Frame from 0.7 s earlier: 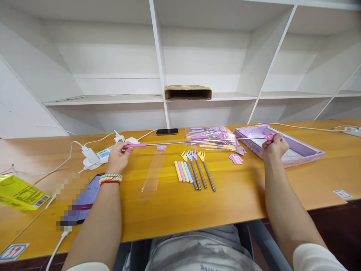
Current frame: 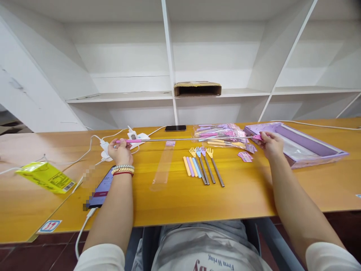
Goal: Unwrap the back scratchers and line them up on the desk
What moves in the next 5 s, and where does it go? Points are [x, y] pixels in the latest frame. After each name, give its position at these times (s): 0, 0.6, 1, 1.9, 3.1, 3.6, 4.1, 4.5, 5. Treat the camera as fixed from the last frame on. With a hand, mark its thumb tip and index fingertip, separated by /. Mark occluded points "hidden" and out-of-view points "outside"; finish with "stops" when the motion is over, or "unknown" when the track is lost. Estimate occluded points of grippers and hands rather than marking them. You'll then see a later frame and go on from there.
pink telescopic back scratcher: [192, 139] [193, 138] [196, 139] [205, 151] [197, 139] [205, 137] [195, 140] [191, 140] [194, 146]
pink handle grip: [131, 141] [131, 140] [133, 143] [187, 154] [133, 141] [134, 141] [130, 142] [129, 142] [130, 152]
left hand: [123, 139]/[117, 141] [124, 138]/[118, 141] [125, 141]/[123, 143] [185, 155]/[186, 160] [126, 139]/[126, 141] [122, 138]/[121, 139] [116, 140]/[114, 142] [117, 141]/[116, 141] [118, 138]/[123, 144]
right hand: [259, 132]/[260, 134] [267, 130]/[268, 130] [263, 132]/[265, 132] [218, 144]/[218, 145] [268, 130]/[270, 131] [267, 132]/[269, 132] [258, 134]/[259, 136] [275, 126]/[259, 135] [264, 131]/[260, 137]

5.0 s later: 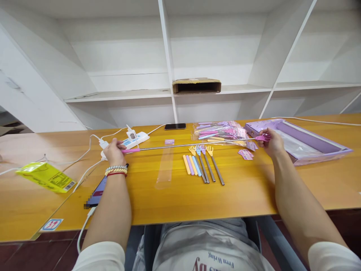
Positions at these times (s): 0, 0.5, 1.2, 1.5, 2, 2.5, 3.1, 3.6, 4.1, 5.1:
pink telescopic back scratcher: [195, 145] [202, 152] [214, 133] [214, 146] [221, 153] [220, 161] [227, 155] [240, 158] [257, 183] [225, 170]
pink handle grip: [130, 151] [181, 154] [200, 143] [201, 155] [204, 156] [199, 160] [208, 162] [215, 165] [226, 184] [201, 177]
left hand: [118, 138]/[123, 143] [184, 154]/[182, 156] [200, 146]/[198, 151] [203, 157]/[202, 159] [203, 159]/[204, 155] [203, 159]/[197, 163] [209, 163]/[207, 161] [215, 169]/[216, 168] [225, 186]/[221, 188] [209, 178]/[197, 185]
right hand: [266, 128]/[261, 134] [217, 144]/[217, 148] [220, 134]/[216, 129] [209, 149]/[206, 150] [209, 147]/[216, 161] [205, 156]/[215, 166] [219, 145]/[226, 155] [225, 154]/[240, 160] [248, 194]/[269, 200] [267, 159]/[242, 168]

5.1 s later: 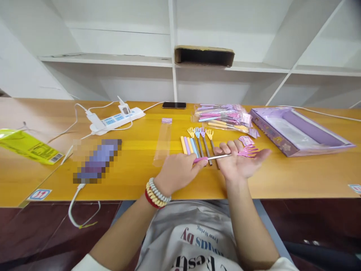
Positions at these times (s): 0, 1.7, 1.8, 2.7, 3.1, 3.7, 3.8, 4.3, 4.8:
pink telescopic back scratcher: [226, 155] hidden [275, 126] [229, 134] [228, 135] [227, 136] [226, 136] [223, 135] [215, 134]
pink handle grip: [198, 160] [193, 122] [195, 122] [189, 135] [192, 135] [174, 140] [175, 143] [184, 146] hidden
left hand: [207, 162]/[193, 167] [187, 128]/[183, 132] [193, 125]/[188, 130] [188, 137]/[192, 131] [192, 139]/[195, 133] [179, 136]/[171, 144] [179, 139]/[171, 147] [185, 132]/[177, 142] [195, 141]/[192, 143]

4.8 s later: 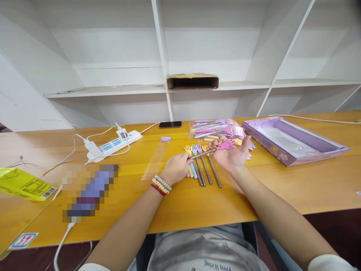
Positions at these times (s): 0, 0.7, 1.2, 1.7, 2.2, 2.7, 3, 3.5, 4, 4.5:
pink telescopic back scratcher: [210, 151] [206, 154] [207, 147] [210, 155] [220, 167] [206, 164] stops
empty clear plastic wrapper: [156, 160] [156, 160] [156, 160] [156, 160] [156, 160] [156, 160] [156, 160] [159, 156] [161, 157] [167, 153]
pink and purple label card: [165, 139] [165, 139] [165, 139] [165, 139] [165, 139] [165, 139] [165, 139] [165, 140] [169, 138] [174, 118]
left hand: [192, 160]/[190, 162] [189, 158]/[188, 161] [193, 155]/[191, 164] [205, 169]/[199, 167] [196, 165]/[198, 164] [198, 165]/[197, 166] [197, 164]/[195, 165] [169, 151]/[166, 150] [164, 150]/[159, 151] [175, 149]/[169, 153]
right hand: [247, 134]/[224, 142] [229, 137]/[221, 144] [215, 145]/[217, 140] [209, 147]/[212, 150] [214, 163]/[211, 157] [206, 159]/[207, 158] [204, 157]/[205, 157] [205, 158]/[205, 158] [206, 160]/[205, 158] [207, 152]/[207, 149]

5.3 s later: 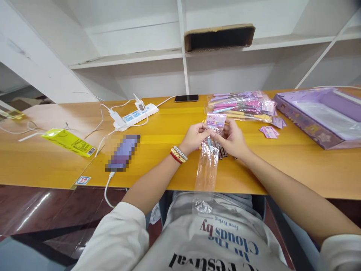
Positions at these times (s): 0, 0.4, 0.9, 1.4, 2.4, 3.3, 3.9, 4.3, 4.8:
empty clear plastic wrapper: [208, 166] [209, 169] [212, 171] [195, 176] [197, 176] [191, 174] [189, 176] [191, 170] [191, 173]
pink and purple label card: [215, 122] [213, 122] [212, 124] [212, 130] [217, 133] [217, 131] [252, 106] [269, 121] hidden
left hand: [215, 130]/[210, 134] [214, 131]/[213, 132] [215, 133]/[216, 132] [214, 137]/[214, 139] [214, 140]/[212, 144] [215, 135]/[212, 141] [215, 136]/[213, 142] [211, 130]/[210, 133] [214, 134]/[214, 137]
right hand: [212, 138]/[215, 121] [216, 134]/[216, 120] [217, 134]/[214, 120] [218, 138]/[213, 130] [227, 131]/[227, 132] [229, 128]/[223, 130] [244, 114]/[244, 118] [272, 119]/[274, 122] [252, 111]/[251, 117]

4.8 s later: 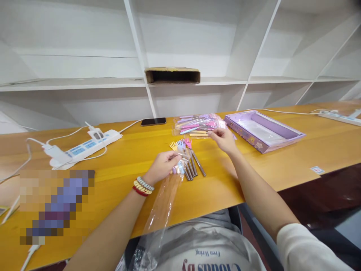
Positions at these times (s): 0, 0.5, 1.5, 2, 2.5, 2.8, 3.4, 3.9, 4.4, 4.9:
empty clear plastic wrapper: [162, 207] [166, 208] [243, 117] [258, 128] [258, 130] hidden hidden hidden hidden hidden
wrapped pink back scratcher: hidden hidden hidden hidden hidden hidden [199, 124] [184, 135] [175, 165] [165, 193]
left hand: [182, 158]/[183, 160] [182, 155]/[182, 160] [168, 144]/[168, 145] [170, 148]/[168, 147] [170, 151]/[169, 147] [162, 150]/[162, 146] [161, 150]/[161, 147] [171, 150]/[169, 146] [155, 141]/[160, 145] [182, 159]/[187, 159]
right hand: [210, 133]/[211, 137] [184, 163]/[187, 164] [247, 99]/[249, 98] [259, 117]/[258, 121] [253, 123]/[256, 120] [227, 117]/[227, 114] [205, 126]/[204, 127] [196, 136]/[191, 133] [185, 153]/[180, 148] [191, 141]/[192, 139]

